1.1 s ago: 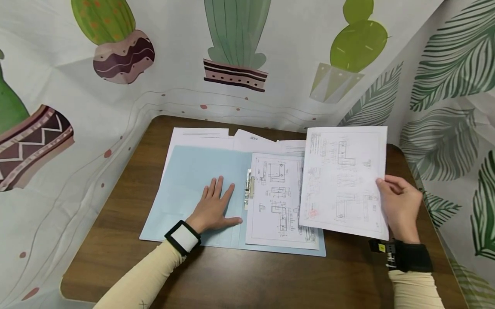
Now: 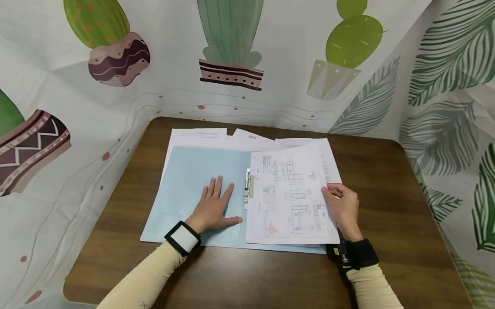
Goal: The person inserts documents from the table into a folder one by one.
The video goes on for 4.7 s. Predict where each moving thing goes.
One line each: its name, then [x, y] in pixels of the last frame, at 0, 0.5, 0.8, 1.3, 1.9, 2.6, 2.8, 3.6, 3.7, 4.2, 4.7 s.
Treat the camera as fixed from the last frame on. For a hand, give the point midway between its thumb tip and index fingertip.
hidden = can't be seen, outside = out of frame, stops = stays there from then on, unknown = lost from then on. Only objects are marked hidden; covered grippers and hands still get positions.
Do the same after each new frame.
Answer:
technical drawing sheet with red stamp: [294, 195] [288, 197] [286, 197] [285, 198] stops
right hand: [321, 186] [313, 189] [311, 189] [310, 190] [308, 193] [300, 195] [299, 195] stops

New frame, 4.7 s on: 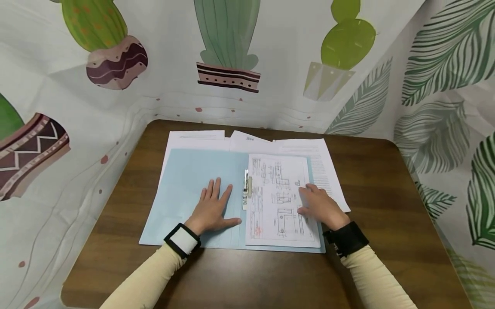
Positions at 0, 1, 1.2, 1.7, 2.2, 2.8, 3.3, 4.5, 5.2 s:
sheet full of printed text: [318, 168] [318, 168] [318, 168] [318, 168] [318, 168] [322, 176] [323, 176] [329, 177] [381, 157]
right hand: [296, 199] [303, 184] [307, 174] [326, 157] [330, 161] [325, 164] [323, 165] [335, 166] [388, 137]

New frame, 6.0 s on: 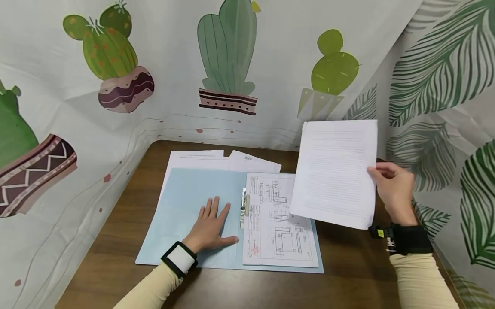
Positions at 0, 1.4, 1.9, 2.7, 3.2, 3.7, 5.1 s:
sheet full of printed text: [336, 173] [279, 212] stops
right hand: [368, 166] [303, 200] [301, 202] [300, 205] [301, 202] [301, 202] [292, 205]

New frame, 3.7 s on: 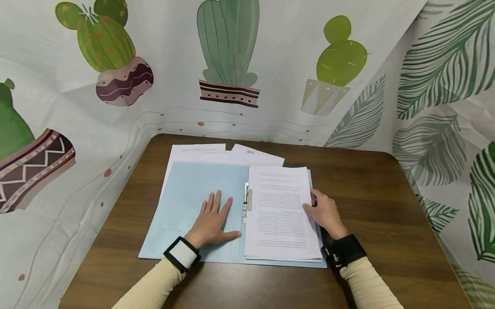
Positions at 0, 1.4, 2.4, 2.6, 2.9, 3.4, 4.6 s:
right hand: [304, 197] [295, 201] [286, 216] [286, 216] [286, 215] [296, 171] [272, 154]

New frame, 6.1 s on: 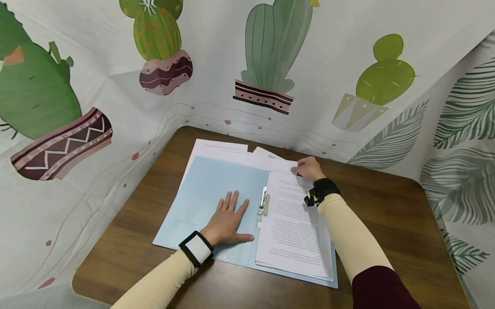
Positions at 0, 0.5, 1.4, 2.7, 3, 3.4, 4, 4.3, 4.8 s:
text sheet with wide blank top margin: [271, 163] [272, 162] [277, 157] [327, 138] [350, 133] [376, 141] [386, 164] [375, 178] [357, 195]
right hand: [291, 170] [291, 167] [301, 149] [366, 116] [395, 114] [432, 121] [441, 140] [426, 150] [397, 164]

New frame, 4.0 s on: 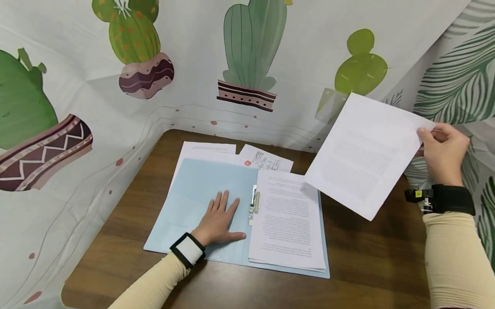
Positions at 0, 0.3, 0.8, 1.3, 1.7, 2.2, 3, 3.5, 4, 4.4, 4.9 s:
text sheet with wide blank top margin: [367, 154] [358, 169] [343, 186] [329, 201] [315, 209] [303, 213] [291, 216] [289, 216] stops
right hand: [415, 129] [402, 139] [377, 154] [357, 164] [338, 170] [323, 174] [313, 176] [309, 177] stops

